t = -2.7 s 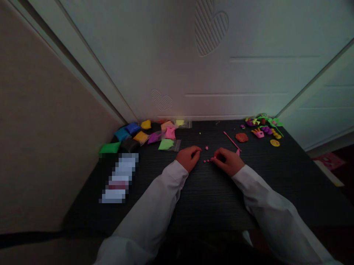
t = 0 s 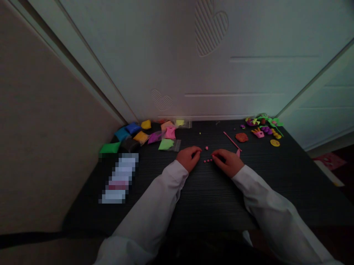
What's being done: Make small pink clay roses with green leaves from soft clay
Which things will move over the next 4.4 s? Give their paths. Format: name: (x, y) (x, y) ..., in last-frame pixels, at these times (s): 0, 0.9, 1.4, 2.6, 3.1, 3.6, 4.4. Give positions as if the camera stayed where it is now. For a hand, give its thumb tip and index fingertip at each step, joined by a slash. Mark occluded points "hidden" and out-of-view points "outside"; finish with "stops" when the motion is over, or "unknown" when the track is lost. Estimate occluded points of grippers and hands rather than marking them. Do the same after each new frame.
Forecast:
pink clay piece: (200, 151) (199, 151) (199, 151) (208, 155) (205, 152) (199, 146) (198, 146)
left hand: (200, 153)/(203, 152) (200, 153)/(203, 152) (200, 153)/(203, 152) (208, 158)/(209, 155) (206, 155)/(206, 153) (198, 147)/(200, 144) (197, 145)/(199, 145)
right hand: (215, 159)/(212, 157) (215, 159)/(212, 157) (214, 158)/(213, 156) (213, 160)/(211, 156) (215, 159)/(213, 149) (216, 160)/(212, 158) (216, 158)/(217, 158)

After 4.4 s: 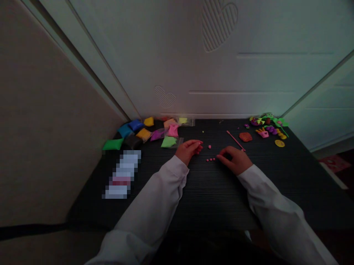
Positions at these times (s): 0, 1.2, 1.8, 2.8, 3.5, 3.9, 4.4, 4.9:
pink clay piece: (201, 144) (202, 146) (201, 150) (203, 166) stops
left hand: (201, 144)/(202, 143) (204, 147)/(202, 145) (204, 150)/(203, 148) (203, 167)/(204, 165) (196, 162)/(201, 162) stops
right hand: (219, 157)/(220, 157) (219, 159)/(216, 156) (218, 159)/(216, 156) (209, 173)/(204, 168) (211, 178)/(203, 167) stops

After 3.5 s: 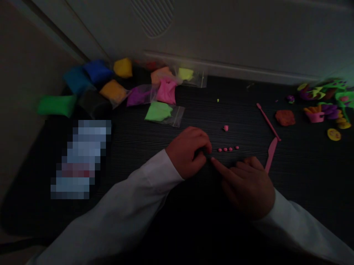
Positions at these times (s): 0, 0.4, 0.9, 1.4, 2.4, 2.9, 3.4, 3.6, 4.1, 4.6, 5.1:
left hand: (202, 154)/(211, 154) (204, 153)/(210, 154) (205, 153)/(210, 154) (205, 151)/(211, 152) (210, 151)/(214, 150) (211, 153)/(214, 151) (213, 158)/(210, 153) stops

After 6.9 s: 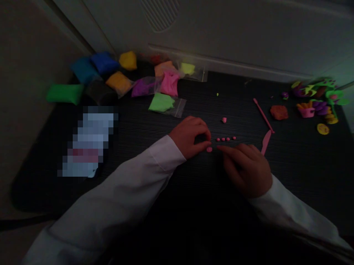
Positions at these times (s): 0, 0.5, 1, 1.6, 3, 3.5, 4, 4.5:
left hand: (211, 145)/(209, 141) (212, 144)/(211, 141) (209, 138)/(213, 136) (208, 135)/(212, 134) (207, 138)/(214, 138) (208, 139)/(215, 138) (207, 138)/(215, 134) (206, 138)/(214, 138)
right hand: (224, 159)/(216, 147) (221, 143)/(219, 137) (218, 143)/(215, 135) (221, 149)/(214, 139) (220, 152)/(213, 141) stops

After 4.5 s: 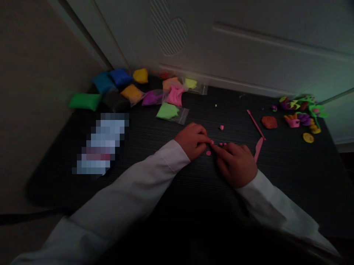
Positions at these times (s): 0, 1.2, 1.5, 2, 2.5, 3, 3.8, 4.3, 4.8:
left hand: (206, 143)/(213, 143) (209, 145)/(213, 144) (207, 144)/(212, 142) (209, 147)/(212, 143) (212, 151)/(215, 143) stops
right hand: (219, 157)/(212, 145) (220, 154)/(214, 142) (220, 154)/(213, 143) (219, 154)/(213, 144) (222, 153)/(217, 145) (225, 150)/(219, 143) (221, 153)/(214, 143) stops

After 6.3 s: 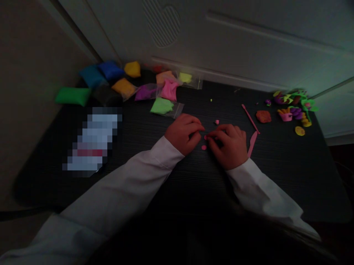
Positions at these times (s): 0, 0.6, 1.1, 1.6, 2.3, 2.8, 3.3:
pink clay piece: (206, 138) (206, 137) (207, 148) stops
right hand: (211, 139)/(209, 136) (210, 136)/(210, 135) (212, 147)/(212, 146) stops

